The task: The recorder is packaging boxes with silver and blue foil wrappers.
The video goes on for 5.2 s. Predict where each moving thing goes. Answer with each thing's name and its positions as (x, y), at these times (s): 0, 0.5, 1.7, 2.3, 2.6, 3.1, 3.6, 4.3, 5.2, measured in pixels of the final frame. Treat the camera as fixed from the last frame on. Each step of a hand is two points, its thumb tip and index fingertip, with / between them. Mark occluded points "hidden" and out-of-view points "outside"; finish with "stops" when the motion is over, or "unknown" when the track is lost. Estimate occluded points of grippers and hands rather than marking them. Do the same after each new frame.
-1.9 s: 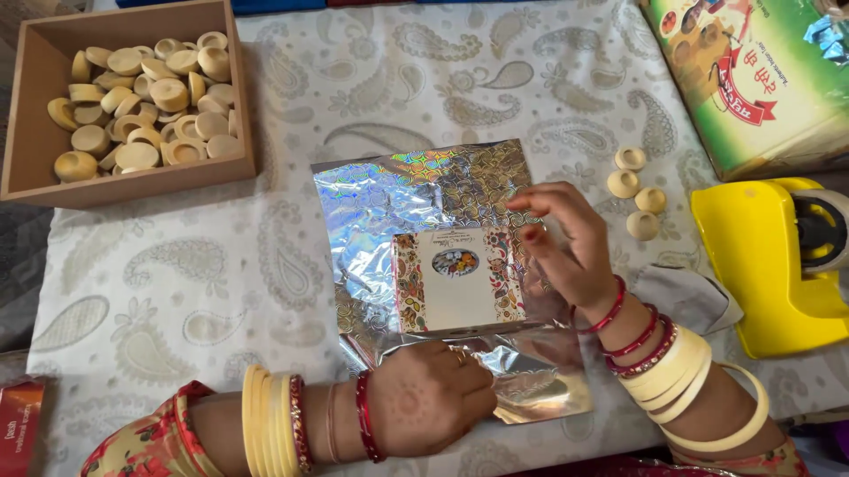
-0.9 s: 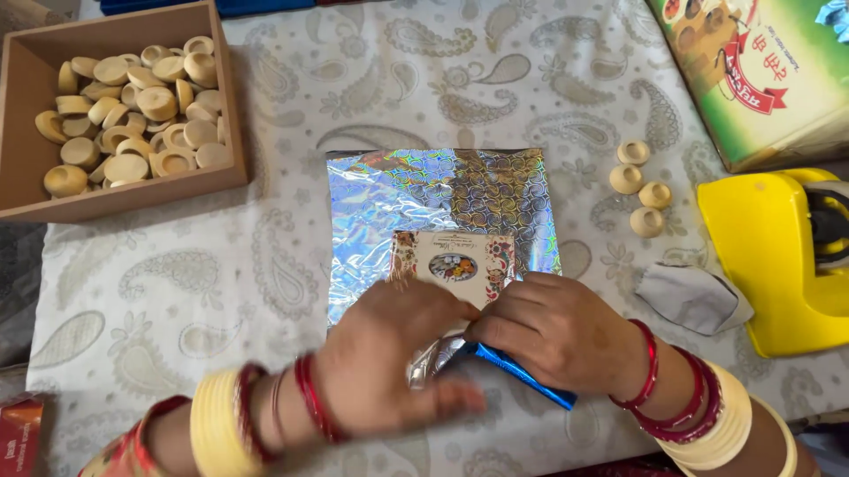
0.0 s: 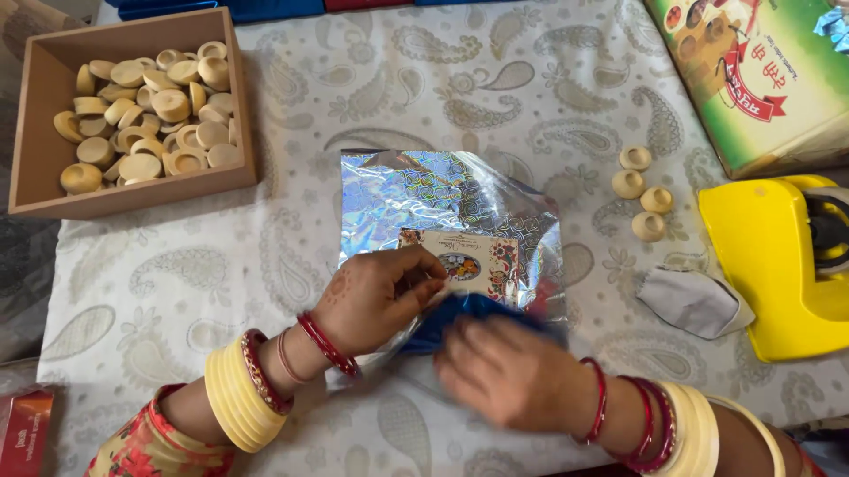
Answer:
small floral printed box: (464, 268) (446, 245) (438, 249) (458, 301) (473, 283) (424, 265) (409, 277) (409, 277) (411, 260)
blue and silver foil wrapper: (448, 246) (431, 230) (444, 250) (444, 270) (438, 267) (435, 263) (426, 225) (431, 220) (437, 222)
left hand: (431, 285)/(437, 273) (408, 295)/(405, 280) (400, 258)/(382, 247) (397, 345)/(393, 335) (405, 372)/(398, 367) (416, 378)/(407, 378) (412, 326)/(406, 321) (413, 293)/(398, 286) (408, 273)/(399, 270)
right hand: (464, 394)/(441, 363) (472, 302)/(465, 271) (502, 250)/(493, 232) (493, 302)/(495, 245) (515, 295)/(514, 222) (480, 300)/(453, 299) (494, 432)/(477, 354) (518, 243)/(522, 239) (522, 262)/(508, 225)

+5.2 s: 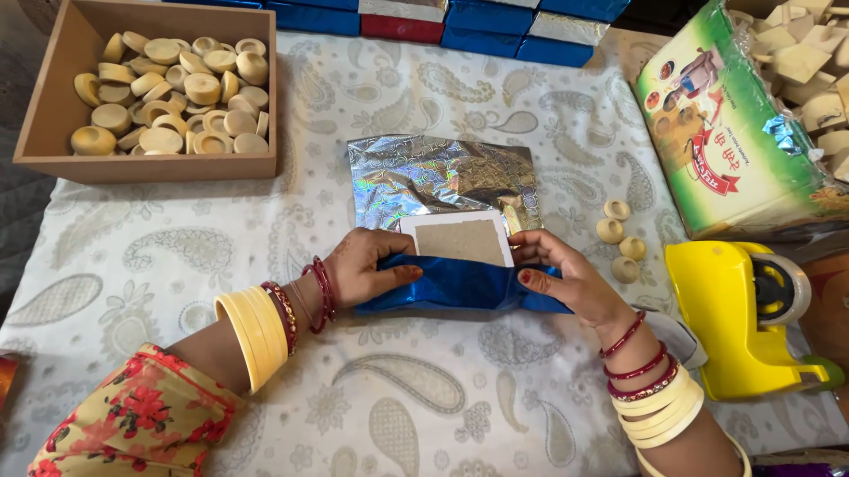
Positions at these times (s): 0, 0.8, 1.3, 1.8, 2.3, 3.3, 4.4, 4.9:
small floral printed box: (456, 245) (443, 232) (447, 231) (470, 255) (479, 254) (463, 269) hidden hidden
blue and silver foil wrapper: (448, 232) (445, 235) (447, 233) (455, 243) (453, 239) (449, 251) (458, 269) (459, 264)
left hand: (416, 274)/(406, 272) (408, 251)/(397, 249) (403, 253)/(391, 249) (422, 269)/(418, 222) (429, 280)/(426, 218) (443, 208)/(443, 184) (496, 281)/(481, 177) (464, 271)/(447, 216)
right hand: (521, 277)/(508, 245) (536, 243)/(547, 222) (452, 354)/(434, 283) (459, 349)/(441, 280) (472, 335)/(446, 265) (485, 288)/(465, 229) (481, 282)/(469, 230) (493, 281)/(498, 248)

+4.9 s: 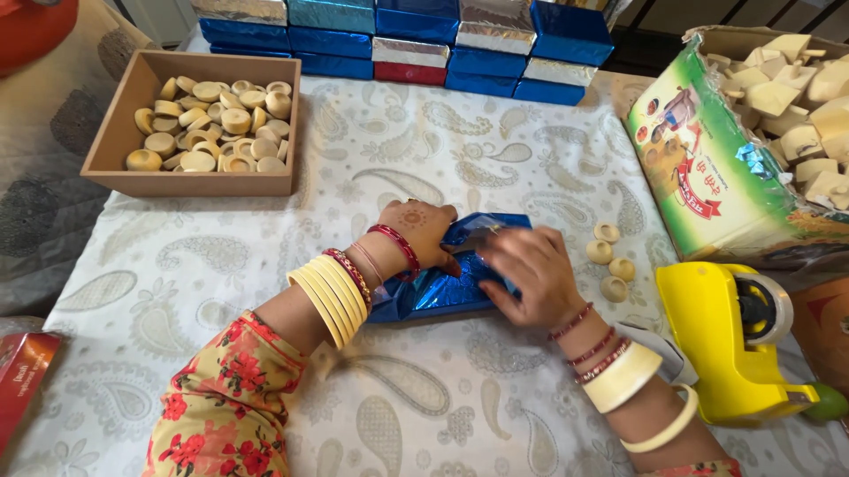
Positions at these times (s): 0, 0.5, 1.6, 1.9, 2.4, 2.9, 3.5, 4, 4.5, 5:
blue and silver foil wrapper: (451, 269) (463, 265) (469, 261) (467, 257) (455, 246) (457, 249) (449, 248) (447, 254) (439, 253) (437, 241)
left hand: (457, 277)/(443, 229) (457, 264)/(447, 240) (452, 250)/(449, 253) (454, 260)/(455, 263) (446, 289)/(441, 289) (455, 299)/(460, 275) (444, 293)/(459, 272) (446, 294)/(452, 288) (444, 292)/(450, 288) (437, 286)/(449, 274)
right hand: (481, 283)/(483, 252) (466, 323)/(452, 286) (426, 343)/(428, 278) (481, 283)/(478, 271) (489, 282)/(483, 269) (485, 293)/(483, 281) (484, 300)/(485, 274) (494, 286)/(503, 283) (805, 321)/(834, 330) (786, 352)/(782, 363)

